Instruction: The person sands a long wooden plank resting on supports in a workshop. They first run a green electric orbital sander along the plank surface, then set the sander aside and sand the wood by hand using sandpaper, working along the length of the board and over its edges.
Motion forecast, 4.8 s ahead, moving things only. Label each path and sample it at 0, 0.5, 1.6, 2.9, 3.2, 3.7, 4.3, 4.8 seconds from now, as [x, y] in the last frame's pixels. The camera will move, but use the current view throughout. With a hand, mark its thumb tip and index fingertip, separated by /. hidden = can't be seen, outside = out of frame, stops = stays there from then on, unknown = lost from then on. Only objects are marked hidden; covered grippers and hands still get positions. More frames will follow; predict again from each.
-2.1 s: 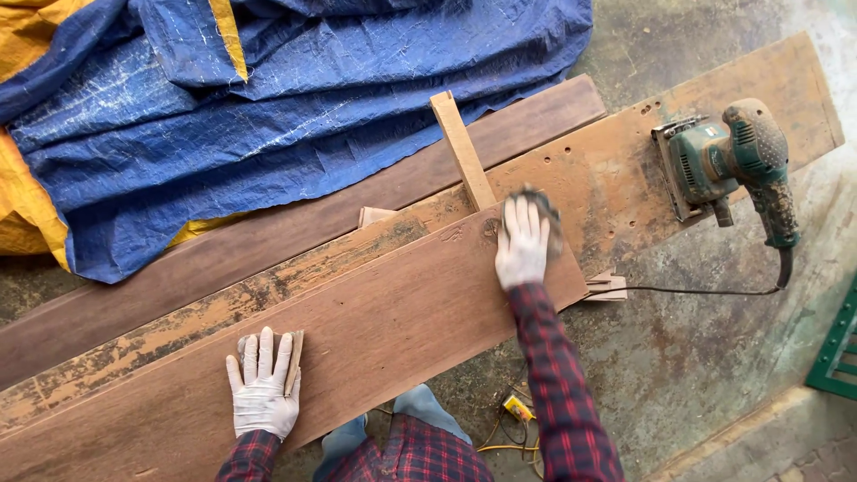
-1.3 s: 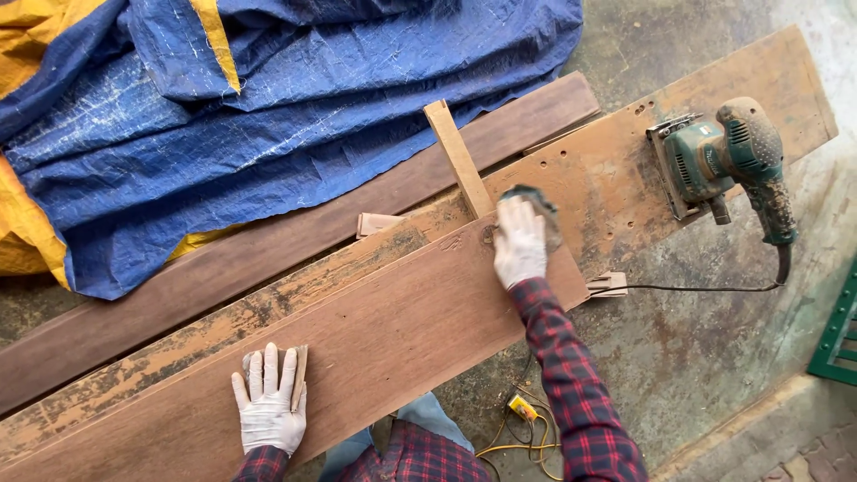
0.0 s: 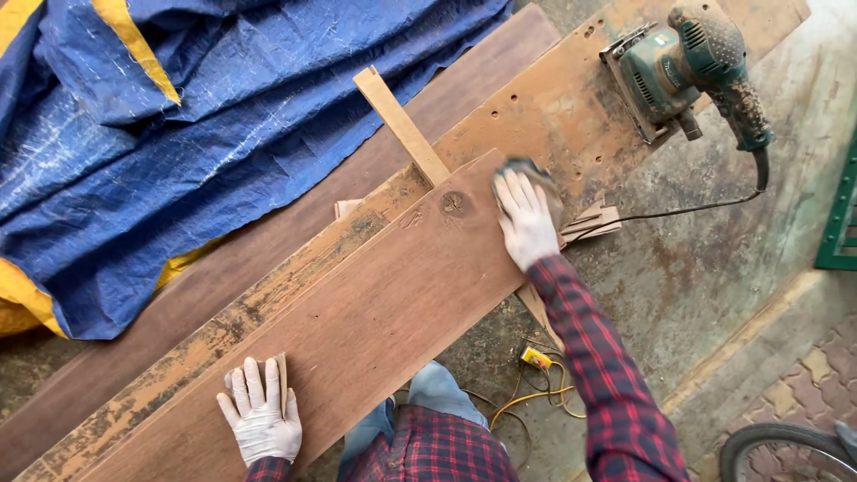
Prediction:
sandpaper pad with green cloth: [532, 183] [523, 161] [561, 262] [515, 254] [479, 230] [423, 273] [420, 260] [533, 266]
folded brown sandpaper piece: [273, 378] [274, 376] [262, 367] [274, 370] [289, 378] [302, 387] [299, 384] [287, 377]
left hand: [292, 391]/[271, 360] [292, 389]/[273, 358] [280, 381]/[261, 349] [293, 382]/[274, 350] [308, 393]/[290, 361] [318, 401]/[301, 369] [314, 399]/[300, 366] [302, 393]/[287, 361]
right hand: [503, 216]/[501, 181] [487, 195]/[496, 159] [502, 277]/[524, 249] [469, 277]/[482, 244] [472, 278]/[455, 247] [427, 311]/[403, 280] [424, 305]/[398, 275] [502, 287]/[504, 254]

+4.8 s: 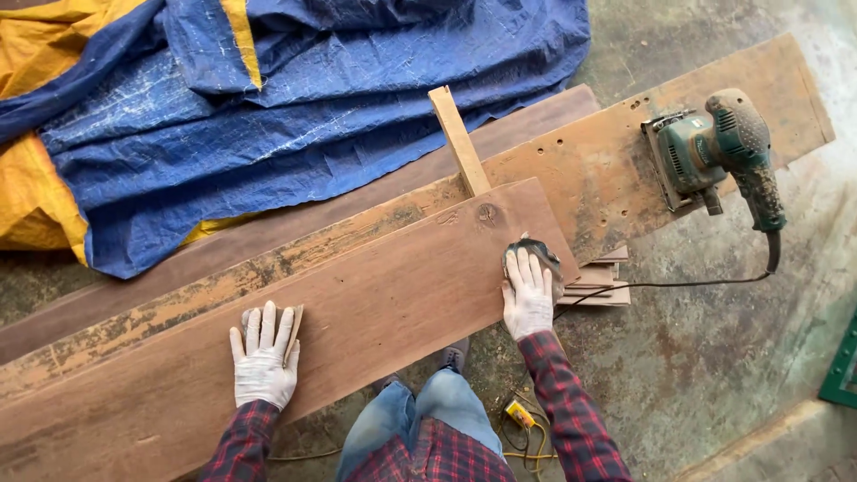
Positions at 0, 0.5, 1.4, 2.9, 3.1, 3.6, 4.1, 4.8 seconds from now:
sandpaper pad with green cloth: [537, 262] [568, 254] [659, 262] [569, 283] [531, 293] [497, 313] [486, 315] [621, 240]
folded brown sandpaper piece: [285, 327] [491, 259] [562, 244] [417, 302] [420, 305] [308, 338] [310, 340] [348, 316]
left hand: [296, 346]/[289, 311] [489, 270]/[496, 236] [552, 256]/[562, 219] [430, 313]/[414, 284] [432, 315]/[414, 287] [326, 347]/[301, 324] [326, 349]/[303, 326] [363, 332]/[356, 298]
right hand: [505, 279]/[511, 247] [549, 274]/[547, 248] [670, 276]/[662, 255] [567, 325]/[544, 297] [539, 338]/[508, 312] [522, 356]/[479, 345] [508, 353]/[461, 342] [572, 262]/[577, 232]

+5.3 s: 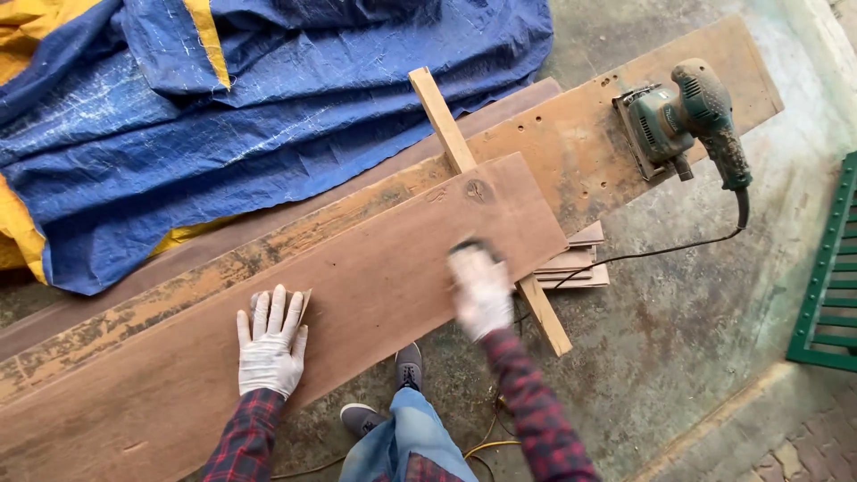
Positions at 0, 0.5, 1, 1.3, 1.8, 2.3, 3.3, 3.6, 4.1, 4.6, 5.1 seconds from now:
sandpaper pad with green cloth: [475, 260] [370, 253] [323, 257] [449, 189] [369, 321] [144, 479] outside [338, 343] [407, 292] [290, 366] [181, 437]
folded brown sandpaper piece: [292, 312] [287, 311] [276, 315] [276, 328] [243, 336] [36, 460] outside [93, 474] [172, 430] [120, 449] [49, 471]
left hand: [304, 329]/[298, 293] [295, 332]/[290, 296] [288, 335]/[278, 298] [284, 340]/[274, 305] [255, 352]/[224, 321] [66, 454]/[2, 458] outside [118, 461]/outside [203, 423]/[139, 441] [150, 442]/[86, 457] [68, 470]/[24, 470]
right hand: [459, 290]/[452, 257] [367, 285]/[349, 252] [328, 292]/[305, 257] [420, 226]/[414, 188] [384, 359]/[347, 341] outside outside [376, 360]/[338, 373] [437, 311]/[403, 317] [329, 380]/[296, 395] [233, 444]/[190, 465]

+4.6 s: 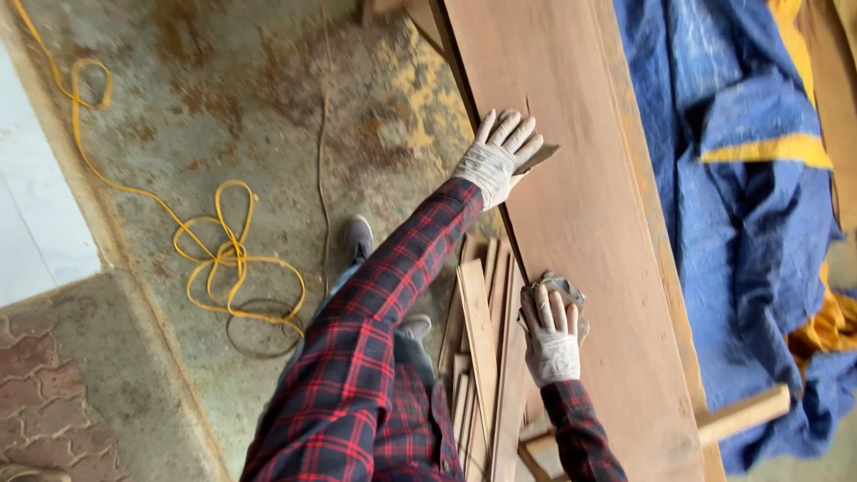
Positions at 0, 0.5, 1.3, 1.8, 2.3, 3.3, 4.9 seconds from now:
sandpaper pad with green cloth: [556, 300] [527, 202] [509, 157] [641, 258] [582, 36] [624, 104] [716, 480]
folded brown sandpaper piece: [530, 153] [522, 89] [509, 19] [524, 29] [517, 37] [533, 33] [572, 110]
left hand: [523, 172]/[539, 131] [519, 104]/[529, 72] [507, 37]/[520, 5] [520, 59]/outside [512, 69]/[525, 9] [535, 57]/[546, 11] [570, 132]/[578, 94]
right hand: [529, 325]/[525, 295] [503, 239]/[496, 200] [482, 192]/[480, 152] [604, 262]/[629, 242] [549, 62]/[572, 21] [587, 122]/[610, 86] [681, 459]/[720, 460]

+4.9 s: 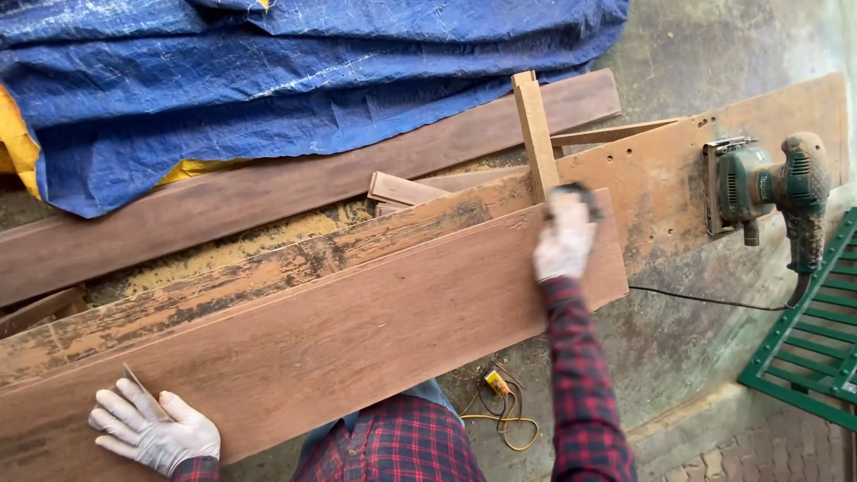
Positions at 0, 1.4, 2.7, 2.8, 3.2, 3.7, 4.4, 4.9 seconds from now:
sandpaper pad with green cloth: [574, 205] [580, 287] [483, 230] [407, 284] [543, 238] [352, 305] [355, 299] [322, 309]
folded brown sandpaper piece: [142, 394] hidden hidden [110, 385] [71, 414] [23, 450] outside [10, 452]
right hand: [549, 230]/[557, 193] [559, 292]/[582, 271] [454, 269]/[461, 222] [401, 317]/[391, 271] [500, 247]/[524, 216] [342, 335]/[320, 302] [344, 320]/[320, 300] [304, 333]/[288, 307]

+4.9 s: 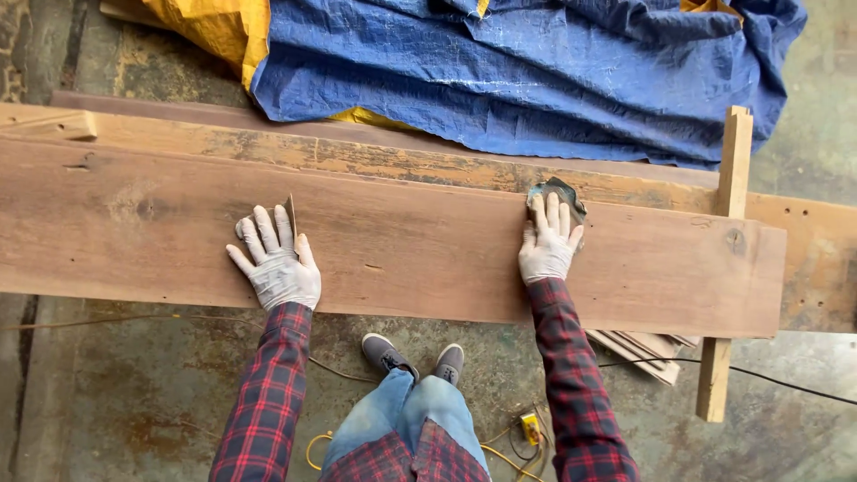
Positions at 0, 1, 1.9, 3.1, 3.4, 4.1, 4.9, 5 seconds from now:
sandpaper pad with green cloth: [556, 205] [508, 185] [475, 184] [268, 171] [301, 166] [158, 166] [408, 173] [376, 172]
folded brown sandpaper piece: [283, 224] [299, 231] [301, 238] [287, 241] [287, 237] [287, 239] [279, 234] [278, 233]
left hand: [303, 235]/[277, 206] [317, 242]/[290, 214] [320, 248]/[291, 218] [309, 251]/[266, 225] [306, 252]/[262, 224] [309, 255]/[261, 227] [303, 248]/[255, 217] [298, 240]/[256, 216]
right hand: [522, 226]/[527, 196] [512, 191]/[517, 184] [477, 188]/[476, 178] [282, 171]/[285, 166] [303, 169]/[313, 167] [168, 167]/[178, 162] [410, 172]/[414, 167] [385, 175]/[394, 167]

